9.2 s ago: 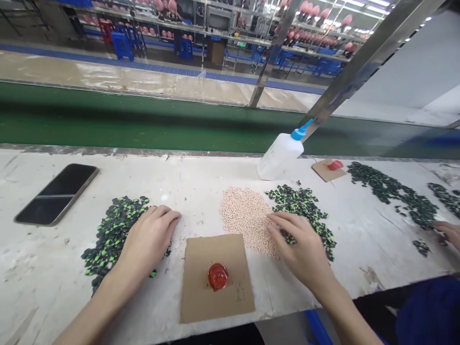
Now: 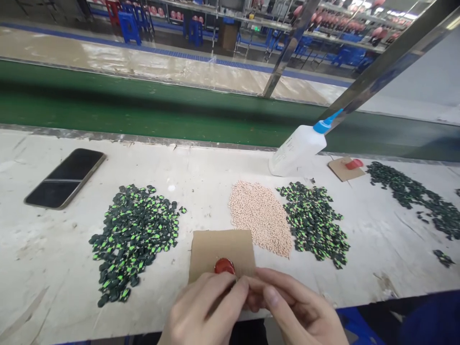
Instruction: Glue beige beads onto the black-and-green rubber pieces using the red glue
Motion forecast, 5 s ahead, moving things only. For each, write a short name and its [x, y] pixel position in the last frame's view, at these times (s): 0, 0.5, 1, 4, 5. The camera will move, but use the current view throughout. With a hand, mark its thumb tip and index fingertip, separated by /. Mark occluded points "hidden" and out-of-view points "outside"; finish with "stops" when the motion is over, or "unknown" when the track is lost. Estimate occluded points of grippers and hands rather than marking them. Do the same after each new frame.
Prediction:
left hand: [229, 290]/[249, 288] [235, 302]/[242, 315] [217, 312]/[226, 314] [237, 297]/[244, 294] [187, 223]/[195, 220]

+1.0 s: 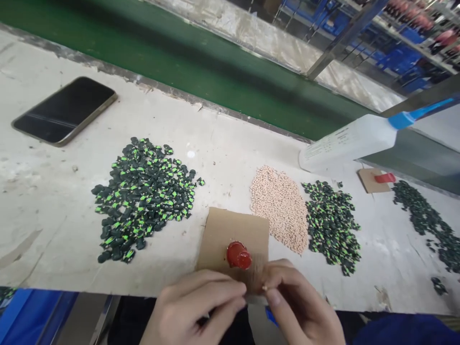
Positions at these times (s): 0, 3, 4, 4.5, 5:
black-and-green rubber piece: hidden hidden [213, 193] [222, 207] [210, 228]
left hand: [233, 295]/[248, 302] [269, 290]/[269, 285] [214, 195]/[221, 193] [218, 207]/[229, 218] [205, 230]/[217, 236]
right hand: [265, 284]/[261, 296] [302, 284]/[306, 286] [292, 211]/[274, 212] [289, 196]/[284, 183] [281, 181]/[275, 166]

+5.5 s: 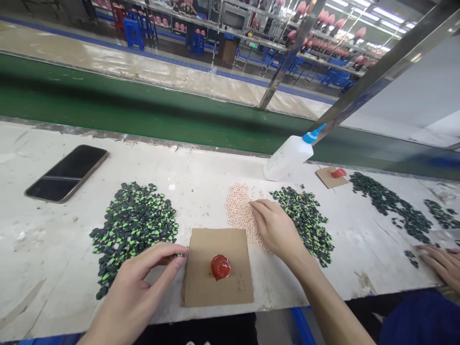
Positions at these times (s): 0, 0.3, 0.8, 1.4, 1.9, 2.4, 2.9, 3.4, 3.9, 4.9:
black-and-green rubber piece: [180, 255] [184, 257] [176, 268] [185, 264] hidden hidden hidden [205, 289] [199, 284] [231, 294]
beige bead: hidden hidden hidden hidden hidden hidden [248, 296] [238, 277] [234, 277] [240, 294]
left hand: [180, 254]/[189, 258] [181, 260]/[191, 262] [177, 271]/[183, 272] [184, 268]/[191, 269] [212, 282]/[222, 285] [250, 297]/[271, 305] [236, 294]/[245, 307] [205, 293]/[216, 285] [196, 289]/[204, 279] [233, 298]/[231, 293]
right hand: [252, 211]/[247, 208] [243, 198]/[241, 186] [249, 209]/[248, 197] [249, 207]/[248, 203] [287, 232]/[287, 227] [265, 314]/[275, 279] [246, 296]/[244, 297] [241, 277]/[236, 286] [240, 279]/[231, 283] [240, 295]/[236, 298]

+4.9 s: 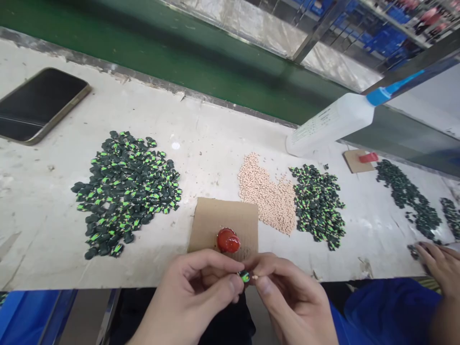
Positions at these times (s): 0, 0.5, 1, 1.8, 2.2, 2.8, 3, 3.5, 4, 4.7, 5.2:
black-and-green rubber piece: [244, 277] [246, 286] [287, 237] hidden hidden hidden hidden hidden hidden hidden hidden
black-and-green rubber piece: hidden hidden hidden [169, 206] [231, 247] hidden hidden hidden hidden [248, 279] [252, 291]
beige bead: hidden hidden hidden hidden [293, 222] [264, 256] [252, 270] [243, 252] [243, 252] [258, 277] hidden
left hand: [247, 281]/[245, 276] [254, 295]/[241, 290] [206, 235]/[211, 227] [167, 213]/[161, 219] [224, 249]/[247, 248] [243, 261]/[258, 273] [237, 266]/[253, 278] [204, 260]/[218, 259] [199, 256]/[217, 245] [239, 275]/[253, 279] [239, 286]/[256, 295]
right hand: [252, 277]/[251, 282] [246, 280]/[242, 291] [297, 228]/[295, 223] [283, 198]/[270, 198] [290, 222]/[288, 222] [249, 273]/[259, 268] [248, 272]/[249, 277] [249, 254]/[243, 259] [248, 256]/[243, 259] [257, 275]/[258, 283] [249, 285]/[252, 302]

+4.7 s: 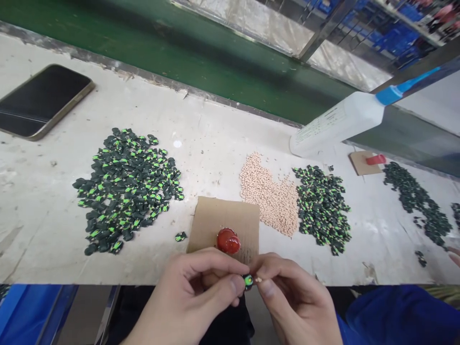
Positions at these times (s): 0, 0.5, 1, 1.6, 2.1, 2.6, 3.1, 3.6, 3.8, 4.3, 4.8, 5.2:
black-and-green rubber piece: [248, 281] [251, 293] [292, 245] hidden hidden hidden hidden hidden hidden hidden hidden hidden
black-and-green rubber piece: [180, 237] [180, 237] hidden hidden [181, 241] hidden hidden hidden [219, 284] [202, 263] [234, 274] [249, 280]
beige bead: hidden hidden hidden hidden hidden [282, 266] [266, 276] [245, 295] [250, 268] [241, 251] [259, 268] [258, 278]
left hand: [239, 276]/[252, 281] [238, 288]/[255, 298] [196, 264]/[209, 237] [168, 240]/[181, 227] [178, 244]/[179, 243] [258, 264]/[275, 269] [252, 274]/[268, 293] [239, 297]/[247, 309] [227, 287]/[230, 281] [202, 266]/[210, 262] [232, 278]/[233, 267] [248, 288]/[249, 280]
right hand: [257, 277]/[257, 285] [248, 287]/[251, 305] [306, 238]/[305, 236] [283, 201]/[275, 196] [288, 198]/[282, 199] [290, 261]/[291, 253] [262, 275]/[263, 283] [242, 292]/[242, 307] [249, 268]/[247, 281] [247, 251]/[239, 257] [256, 264]/[255, 274] [256, 277]/[257, 281]

